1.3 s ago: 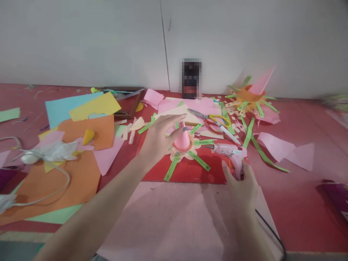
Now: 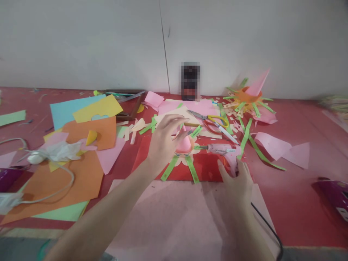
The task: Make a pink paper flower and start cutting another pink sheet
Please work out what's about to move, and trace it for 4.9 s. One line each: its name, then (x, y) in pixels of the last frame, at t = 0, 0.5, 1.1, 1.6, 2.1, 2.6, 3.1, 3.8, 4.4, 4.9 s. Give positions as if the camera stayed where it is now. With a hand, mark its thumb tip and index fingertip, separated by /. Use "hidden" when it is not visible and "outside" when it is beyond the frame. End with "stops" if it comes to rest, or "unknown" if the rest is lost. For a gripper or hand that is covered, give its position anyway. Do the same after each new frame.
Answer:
pink hot glue gun: (229, 154) (220, 155) (217, 155) (216, 155) (215, 155) (216, 155) (216, 155) (216, 155) (217, 155) (219, 155)
left hand: (187, 131)/(190, 122) (184, 154)/(184, 153) stops
right hand: (220, 162)/(231, 158) (215, 165)/(225, 158) (214, 165)/(223, 158) (212, 166)/(221, 158) (214, 166)/(221, 158) (214, 166)/(221, 159) (216, 166)/(221, 158) (217, 167)/(221, 159) (217, 165)/(222, 158) (215, 165)/(224, 159)

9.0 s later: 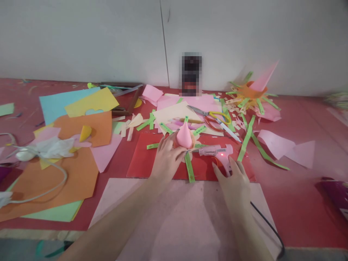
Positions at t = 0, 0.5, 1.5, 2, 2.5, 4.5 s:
paper flower with pink cone and green strips: (185, 141) (183, 141) (182, 143) (182, 139) (183, 141) (178, 142)
pink hot glue gun: (222, 154) (252, 153) (274, 163) stops
left hand: (184, 152)/(186, 151) (179, 148)/(182, 143) (168, 140)/(173, 132) (178, 148)/(176, 133) (177, 146)/(177, 133) (195, 176)/(194, 188)
right hand: (215, 164)/(226, 157) (243, 161)/(260, 157) (200, 142)/(196, 133) (196, 146)/(194, 130) (197, 145)/(192, 131) (200, 165)/(191, 168)

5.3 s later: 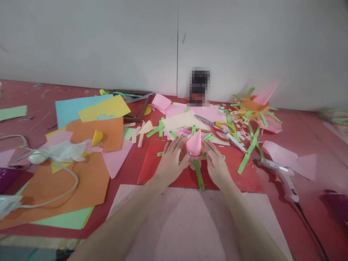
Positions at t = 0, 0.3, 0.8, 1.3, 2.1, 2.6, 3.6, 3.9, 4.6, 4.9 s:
left hand: (189, 154)/(186, 139) (191, 156)/(187, 140) (191, 157)/(188, 140) (180, 147)/(179, 137) (184, 151)/(182, 139) stops
right hand: (209, 155)/(201, 140) (208, 155)/(201, 141) (207, 155)/(201, 141) (207, 152)/(207, 139) (202, 155)/(206, 139) (199, 156)/(205, 140) stops

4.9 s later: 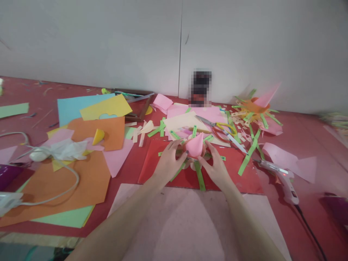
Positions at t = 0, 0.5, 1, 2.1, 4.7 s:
paper flower with pink cone and green strips: (195, 150) (195, 151) (195, 147) (197, 142) (194, 149)
left hand: (187, 151)/(185, 141) (181, 148)/(183, 141) (171, 143)/(174, 137) unknown
right hand: (200, 157)/(206, 141) (210, 150)/(211, 138) (207, 125)/(207, 129) (215, 115)/(205, 111) (212, 132)/(205, 127)

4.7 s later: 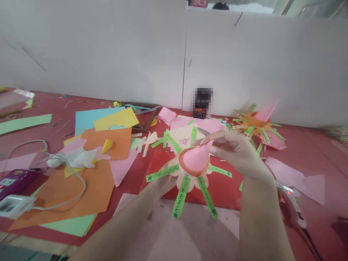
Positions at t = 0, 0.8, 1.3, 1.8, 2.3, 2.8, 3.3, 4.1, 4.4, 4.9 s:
paper flower with pink cone and green strips: (194, 162) (200, 156) (199, 158) (205, 155) (210, 155) (210, 155) (209, 156) (209, 158) (209, 158) (210, 155)
left hand: (184, 165)/(190, 164) (181, 159)/(186, 153) (183, 158)/(180, 163) (178, 154)/(175, 161) (171, 150)/(170, 155) unknown
right hand: (209, 149)/(203, 144) (223, 140)/(214, 133) (211, 143)/(203, 140) (217, 132)/(209, 131) (222, 132)/(214, 132) (223, 130)/(213, 131) (223, 131)/(214, 131) (220, 131)/(212, 131) (220, 131)/(212, 131) (225, 128)/(218, 126)

